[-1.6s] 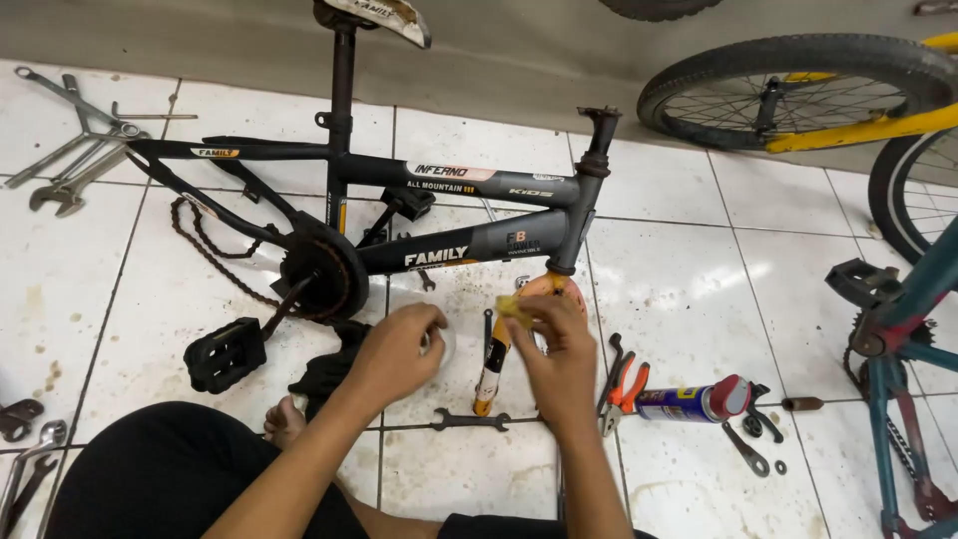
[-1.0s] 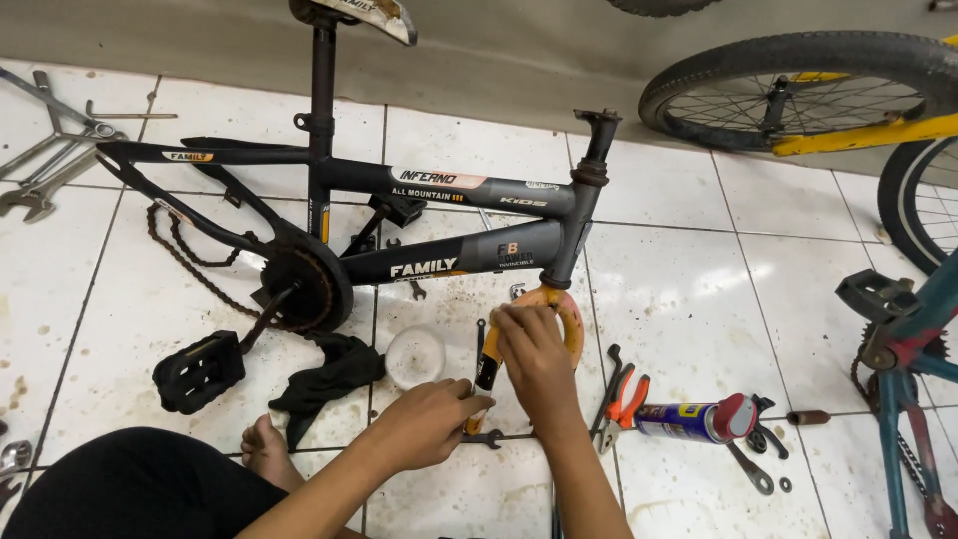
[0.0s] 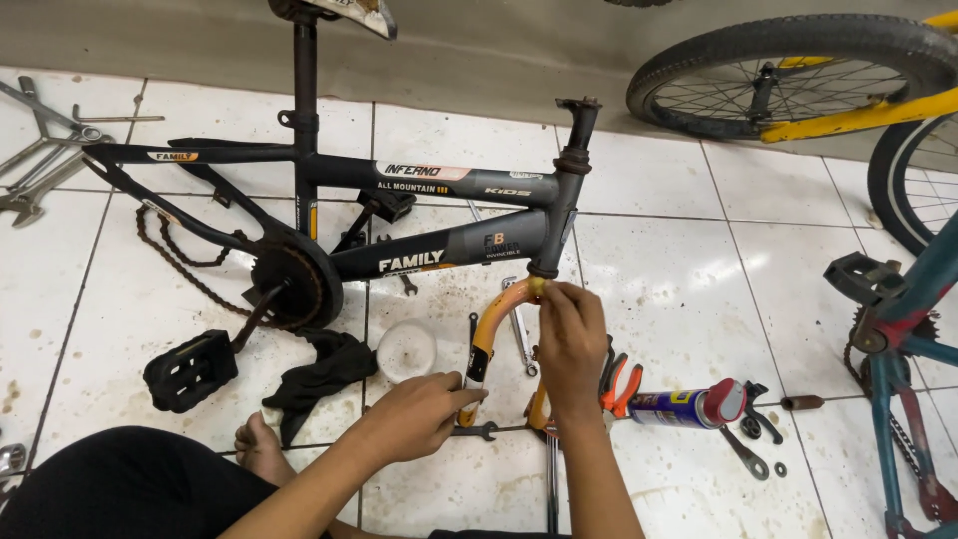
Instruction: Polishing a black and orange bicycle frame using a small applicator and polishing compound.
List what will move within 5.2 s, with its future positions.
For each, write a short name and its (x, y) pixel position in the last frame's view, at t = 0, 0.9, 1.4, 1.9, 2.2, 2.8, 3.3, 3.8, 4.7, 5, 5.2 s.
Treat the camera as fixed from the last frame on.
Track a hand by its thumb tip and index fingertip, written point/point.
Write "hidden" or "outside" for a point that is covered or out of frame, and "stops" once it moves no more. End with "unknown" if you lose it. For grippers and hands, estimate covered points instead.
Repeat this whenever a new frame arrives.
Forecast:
small yellow sponge applicator: (537, 286) (549, 289) (548, 287) (553, 293) (561, 303) (553, 291) (562, 299) (560, 305) (562, 341) (547, 337) (554, 328)
right hand: (547, 299)/(549, 284) (547, 304)/(553, 287) (549, 304)/(553, 283) (555, 307)/(553, 296) (564, 309)/(564, 305) (557, 314)/(555, 296) (559, 313)/(563, 297) (567, 316)/(565, 304) (565, 351)/(564, 358) (543, 342)/(543, 342) (556, 337)/(553, 332)

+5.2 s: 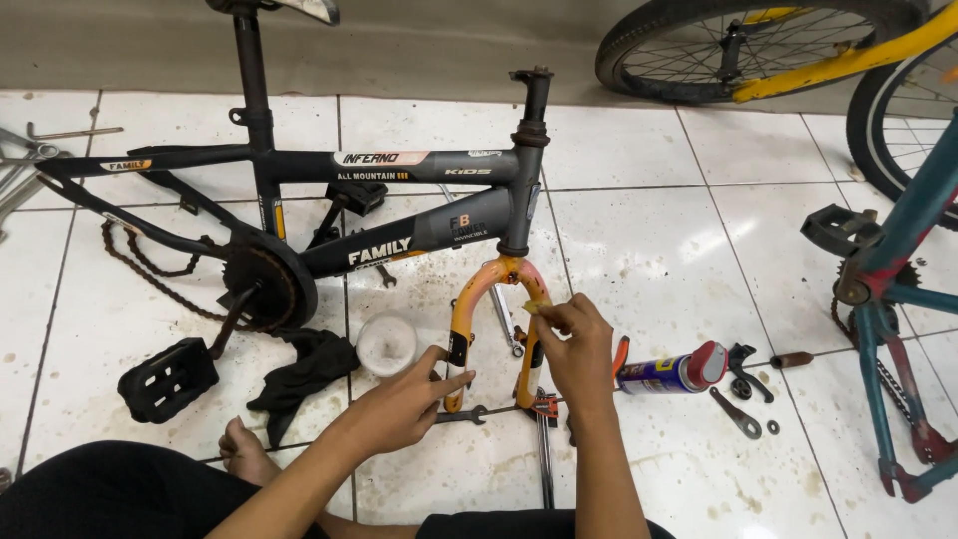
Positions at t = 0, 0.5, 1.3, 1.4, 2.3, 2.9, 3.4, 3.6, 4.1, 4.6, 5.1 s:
small yellow sponge applicator: (534, 307) (538, 319) (511, 264) (489, 269) (472, 288) (467, 327) (463, 331) (470, 314) (463, 340) (457, 358) (455, 369)
left hand: (429, 401)/(472, 374) (431, 401)/(472, 375) (431, 399)/(476, 373) (430, 398)/(476, 376) (423, 421)/(461, 402) (426, 421)/(463, 401) (428, 420)/(465, 397) (429, 421)/(465, 399) (428, 420)/(465, 399) (431, 399)/(453, 394) (423, 361)/(440, 321)
right hand: (538, 316)/(534, 311) (537, 332)/(541, 341) (519, 277)/(518, 260) (487, 291)/(486, 274) (482, 296)/(473, 293) (469, 337)/(470, 338) (466, 343)/(471, 345) (471, 326)/(475, 328) (462, 353)/(475, 357) (459, 372)/(468, 375) (455, 382)/(461, 382)

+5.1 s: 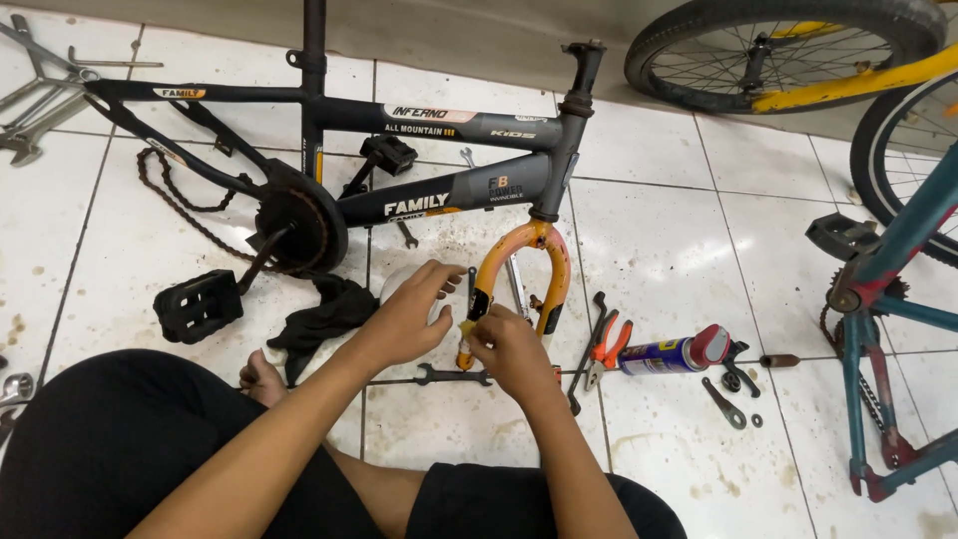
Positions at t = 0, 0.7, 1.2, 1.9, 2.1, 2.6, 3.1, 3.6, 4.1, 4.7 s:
small yellow sponge applicator: (469, 328) (488, 286) (486, 292) (463, 355) (478, 305) (469, 325) (475, 359) (484, 335) (468, 350) (484, 306)
right hand: (468, 340)/(473, 341) (492, 293)/(493, 293) (489, 300)/(490, 298) (467, 367)/(470, 370) (479, 316)/(482, 323) (471, 336)/(474, 337) (478, 370)/(482, 365) (485, 346)/(489, 340) (474, 359)/(477, 353) (487, 315)/(491, 310)

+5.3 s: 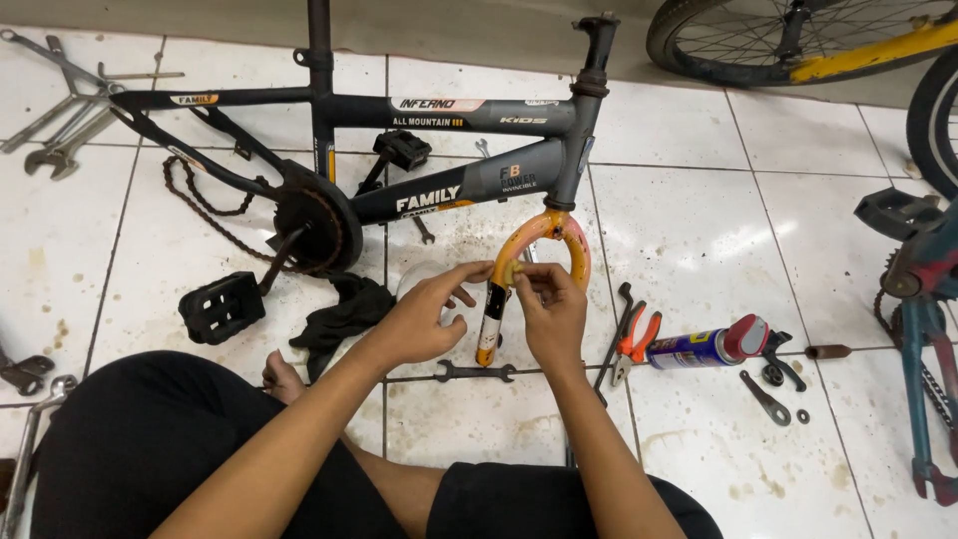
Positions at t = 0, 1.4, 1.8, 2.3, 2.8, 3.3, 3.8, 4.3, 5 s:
small yellow sponge applicator: (512, 269) (518, 271) (564, 233) (571, 249) (582, 248) (573, 299) (580, 298) (572, 280) (564, 309)
left hand: (457, 326)/(492, 263) (457, 320)/(490, 262) (459, 319)/(491, 260) (458, 321)/(489, 262) (458, 322)/(489, 262) (458, 323)/(489, 264) (457, 324)/(490, 264) (457, 345)/(510, 305) (461, 341)/(507, 306)
right hand: (517, 275)/(519, 271) (515, 270)/(522, 268) (573, 244)/(578, 238) (574, 261)/(572, 257) (576, 258)/(578, 248) (570, 301)/(580, 297) (575, 305)/(586, 297) (570, 283)/(574, 279) (564, 325)/(575, 318)

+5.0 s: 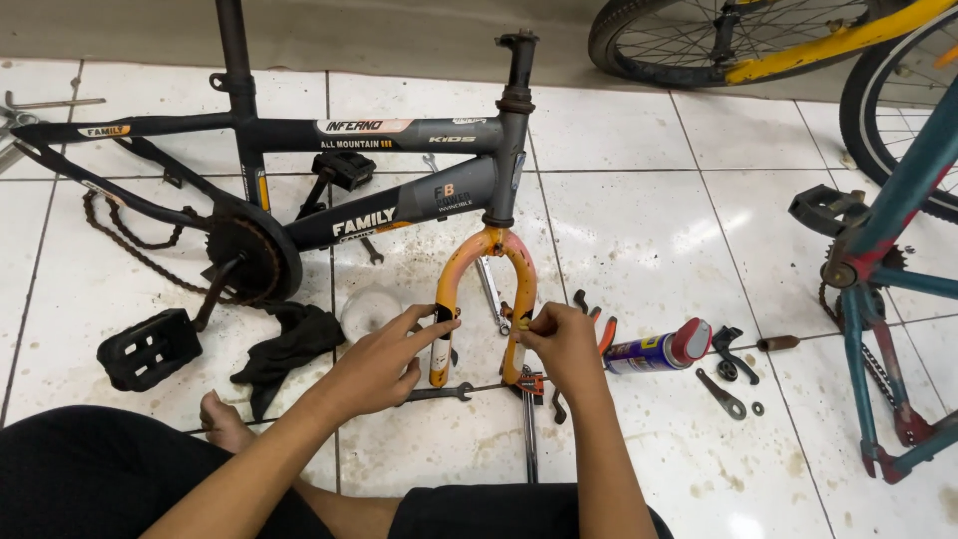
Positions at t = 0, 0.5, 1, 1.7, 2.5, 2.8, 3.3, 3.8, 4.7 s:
small yellow sponge applicator: (519, 325) (530, 297) (525, 296) (514, 340) (519, 321) (516, 339) (523, 334) (522, 333) (513, 346)
right hand: (520, 341)/(531, 333) (521, 303)/(537, 299) (524, 302)/(539, 301) (512, 352)/(520, 348) (520, 328)/(527, 328) (510, 352)/(520, 348) (515, 344)/(524, 343) (513, 348)/(525, 345) (514, 355)/(524, 351)

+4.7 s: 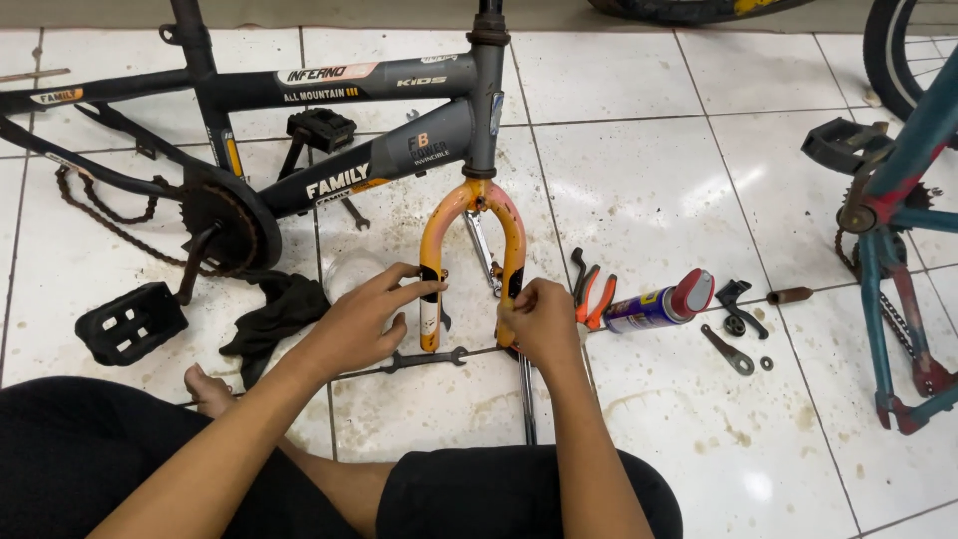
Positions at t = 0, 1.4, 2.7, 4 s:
small yellow sponge applicator: (506, 305) hidden (528, 272) (511, 201)
right hand: (508, 315)/(518, 310) (502, 335)/(509, 331) (525, 277)/(531, 260) (517, 198)/(506, 188)

